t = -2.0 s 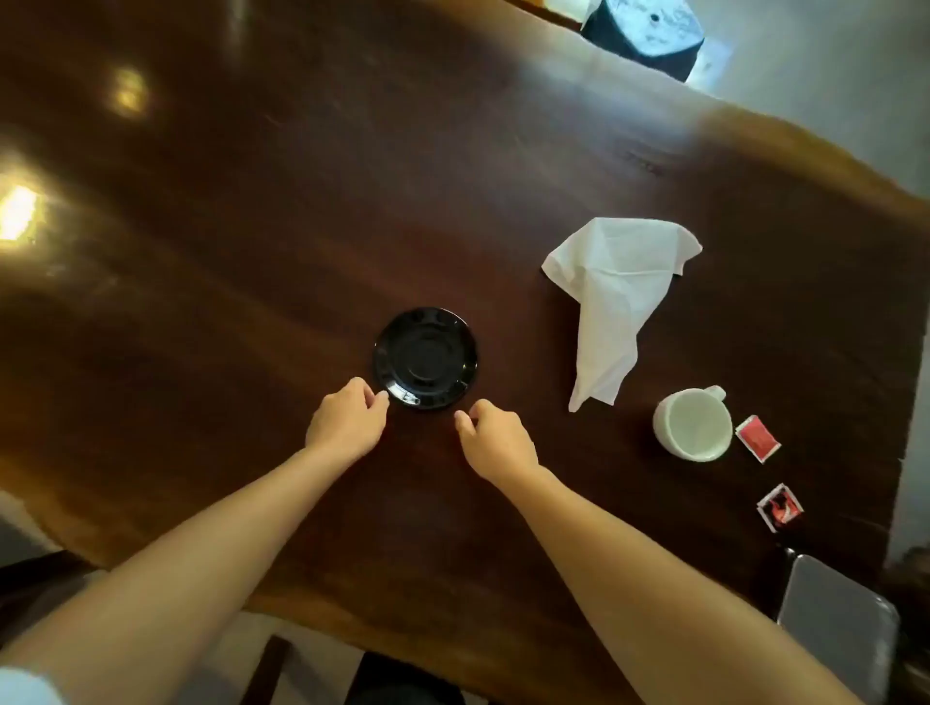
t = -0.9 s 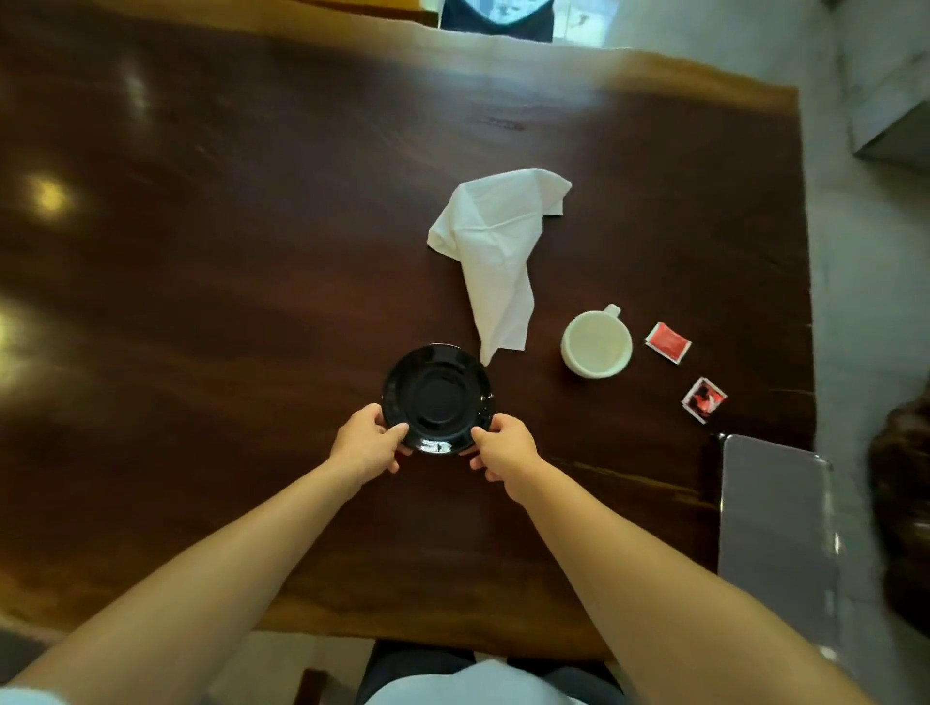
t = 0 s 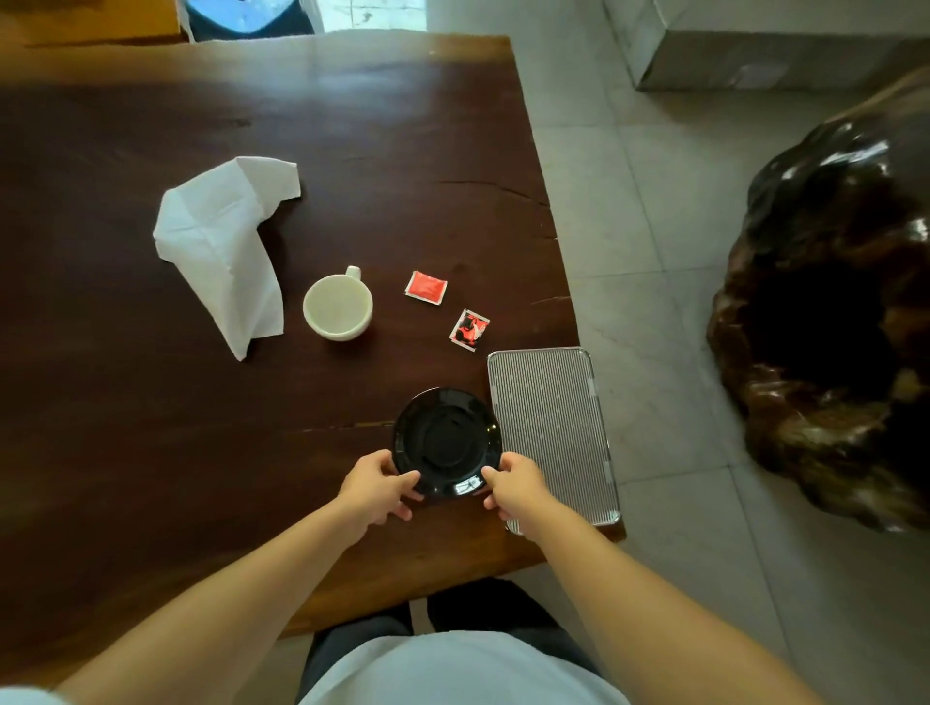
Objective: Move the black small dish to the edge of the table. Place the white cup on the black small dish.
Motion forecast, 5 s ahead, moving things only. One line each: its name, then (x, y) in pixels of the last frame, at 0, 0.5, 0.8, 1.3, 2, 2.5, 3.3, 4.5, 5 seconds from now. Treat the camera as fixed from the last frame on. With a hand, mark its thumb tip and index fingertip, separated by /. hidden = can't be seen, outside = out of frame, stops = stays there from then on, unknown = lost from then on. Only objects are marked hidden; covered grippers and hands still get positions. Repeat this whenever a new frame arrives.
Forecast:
white cup: (339, 307) (339, 307) (339, 307) (339, 307) (339, 307) (339, 307) (346, 315) (348, 370) (420, 413)
left hand: (417, 473)/(408, 477) (403, 472)/(392, 482) (409, 480)/(400, 490) (417, 483)/(411, 489) (401, 481)/(394, 485) (327, 398)/(328, 401) (331, 358)/(327, 355) (314, 384)/(332, 339) (418, 466)/(414, 383)
right hand: (490, 470)/(493, 476) (473, 466)/(476, 470) (478, 473)/(480, 479) (484, 488)/(483, 484) (489, 472)/(484, 474) (423, 376)/(411, 386) (357, 266)/(340, 270) (329, 419)/(352, 358) (413, 464)/(440, 384)

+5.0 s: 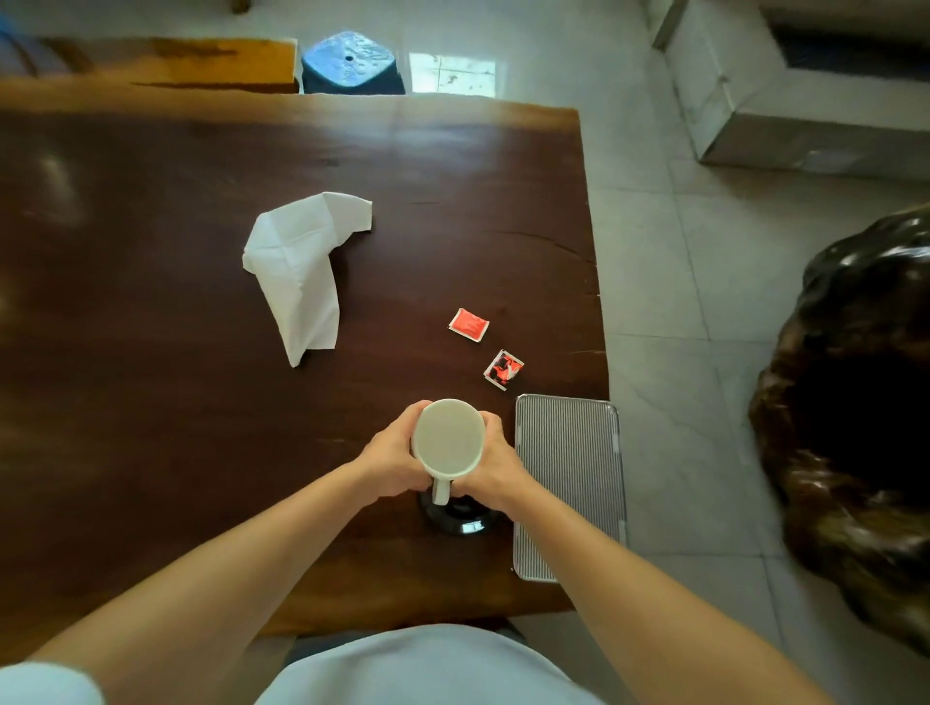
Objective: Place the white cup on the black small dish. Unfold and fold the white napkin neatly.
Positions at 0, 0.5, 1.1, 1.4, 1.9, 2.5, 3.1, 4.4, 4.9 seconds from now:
white cup: (448, 439) (482, 472) (466, 492) stops
white napkin: (298, 265) (298, 265) (298, 265) (298, 265) (298, 265) (298, 265) (298, 265) (273, 285) (269, 378)
left hand: (438, 488)/(446, 410) (481, 521)/(471, 444) (468, 531)/(456, 463) (464, 520)/(448, 454) (443, 529)/(432, 453) (380, 444)/(378, 443) (304, 389)/(305, 386) (298, 382)/(289, 365) (267, 446)/(267, 438)
right hand: (434, 486)/(469, 415) (469, 520)/(496, 446) (452, 531)/(484, 464) (447, 516)/(482, 457) (466, 526)/(491, 451) (454, 429)/(448, 430) (341, 370)/(339, 371) (283, 368)/(298, 367) (245, 470)/(255, 453)

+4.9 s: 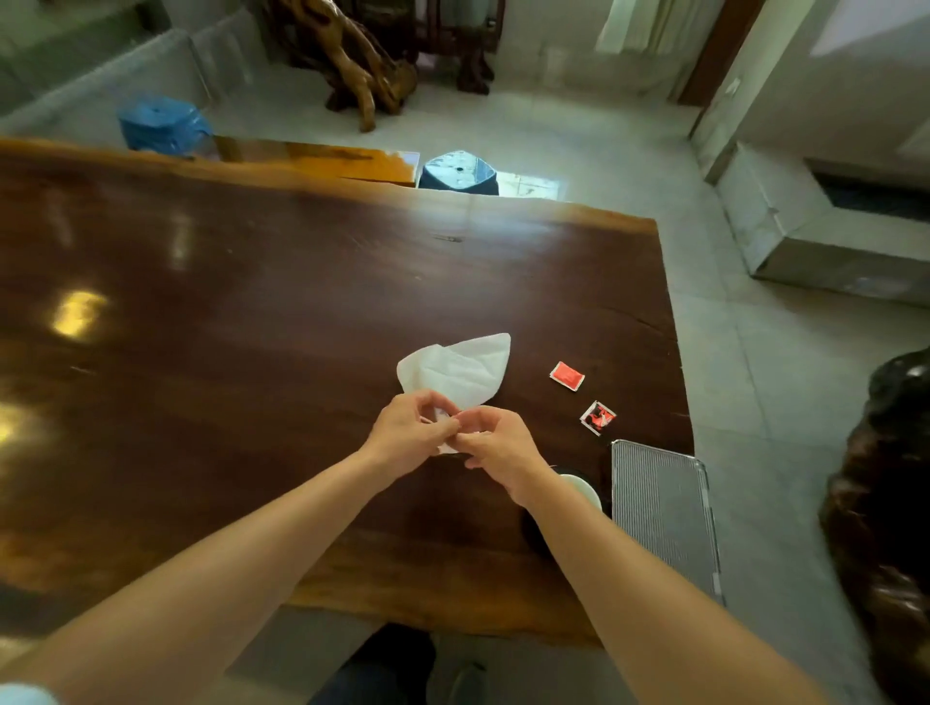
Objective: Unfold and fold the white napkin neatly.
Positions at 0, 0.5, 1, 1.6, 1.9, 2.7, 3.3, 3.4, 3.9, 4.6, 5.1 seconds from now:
white napkin: (455, 374) (405, 402) (303, 376) (318, 359) (337, 341) (385, 353) (405, 260) (400, 238) (396, 366) (367, 483) (379, 452)
left hand: (459, 419)/(457, 414) (398, 329)/(399, 320) (351, 247)/(349, 236) (331, 296)/(327, 280) (320, 280)/(290, 243) (297, 263)/(290, 253) (231, 83)/(245, 74) (209, 53)/(222, 45) (233, 374)/(250, 368) (244, 484)/(245, 488) (286, 405)/(287, 410)
right hand: (442, 435)/(445, 425) (394, 328)/(403, 327) (346, 227)/(342, 237) (404, 223)/(413, 243) (413, 214)/(419, 225) (513, 271)/(519, 287) (574, 191)/(573, 204) (584, 180)/(583, 185) (531, 421)/(520, 421) (494, 514)/(488, 517) (502, 434)/(500, 439)

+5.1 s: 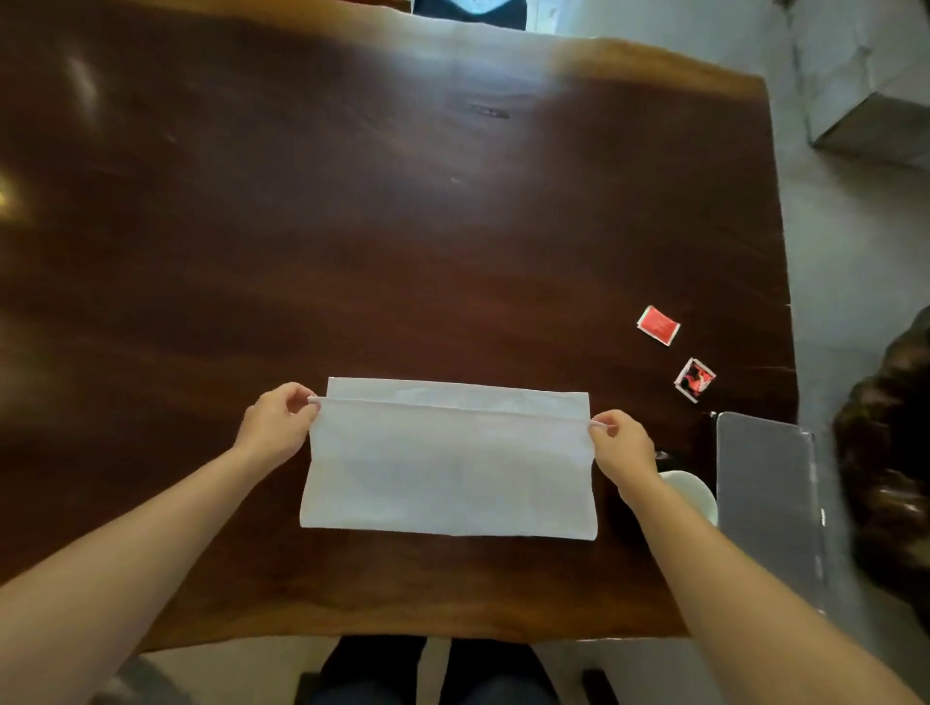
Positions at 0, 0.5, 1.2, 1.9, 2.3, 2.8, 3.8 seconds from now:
white napkin: (450, 461) (457, 452) (462, 440) stops
left hand: (315, 400)/(316, 403) (330, 384)/(328, 393) stops
right hand: (598, 423)/(592, 426) (592, 398)/(587, 407) (592, 373)/(587, 383) (572, 368)/(568, 357) (575, 366)/(570, 371) (574, 373)/(568, 368) (572, 361)/(570, 360)

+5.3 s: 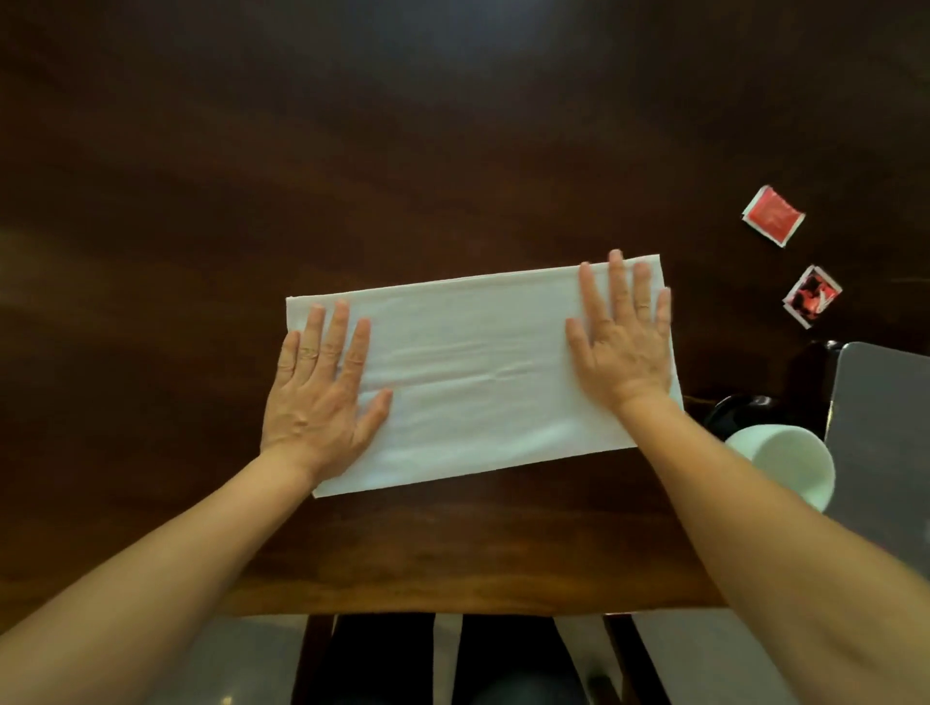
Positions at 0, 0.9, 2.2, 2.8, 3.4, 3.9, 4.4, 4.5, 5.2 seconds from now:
white napkin: (480, 374) (473, 373) (459, 381) (463, 362) (470, 361) (524, 306) (493, 316) (456, 362) (423, 381)
left hand: (386, 388)/(359, 318) (376, 449)/(363, 374) (443, 501)/(409, 471) (394, 327)/(412, 292) (402, 297)/(407, 285) (440, 165)/(454, 147) (362, 248)/(377, 242) (318, 340)/(326, 345) (341, 315)/(340, 317)
right hand: (574, 323)/(590, 271) (594, 350)/(627, 305) (509, 413)/(514, 352) (512, 423)/(545, 389) (557, 403)/(560, 398) (683, 348)/(683, 340) (601, 409)/(604, 399) (536, 454)/(539, 449) (523, 423)/(519, 430)

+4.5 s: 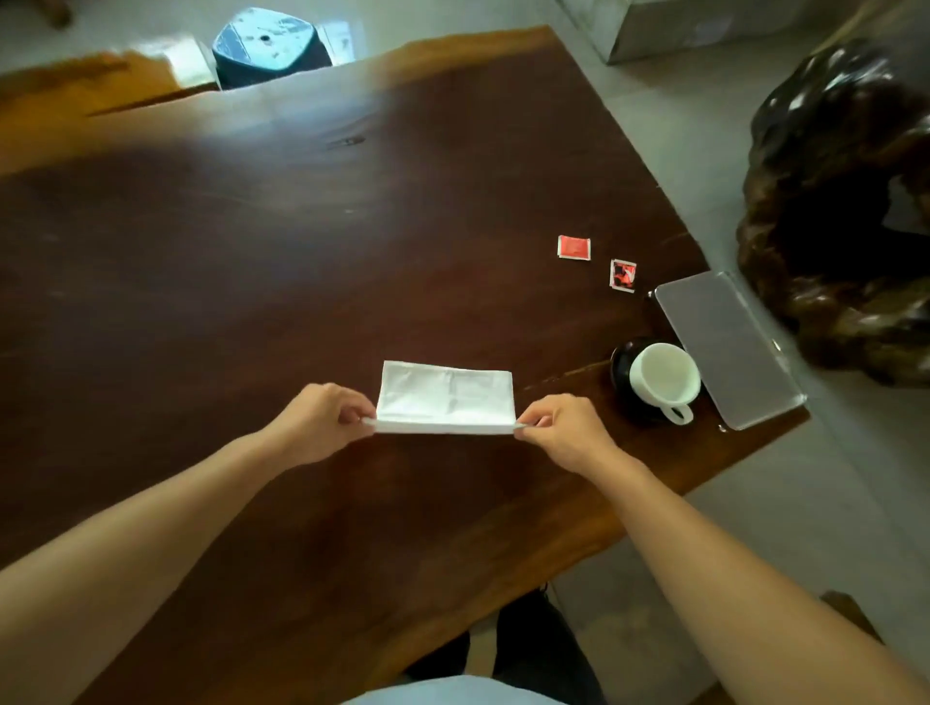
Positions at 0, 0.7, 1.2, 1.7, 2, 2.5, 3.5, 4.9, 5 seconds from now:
white napkin: (446, 400) (435, 431) (448, 424) (441, 430) (442, 431) (447, 431) (449, 441) (456, 447) (451, 460)
left hand: (368, 429)/(376, 425) (369, 418)/(368, 421) (391, 393)/(382, 397) (386, 406)/(381, 415) (387, 401)/(379, 417) (400, 404)/(385, 391) (422, 468)/(406, 419) (435, 527)/(449, 484) (433, 528)/(448, 484)
right hand: (515, 426)/(517, 425) (504, 422)/(505, 430) (521, 403)/(519, 411) (504, 406)/(504, 412) (510, 405)/(510, 411) (518, 415)/(537, 406) (479, 434)/(482, 392) (479, 403)/(477, 399) (468, 435)/(467, 423)

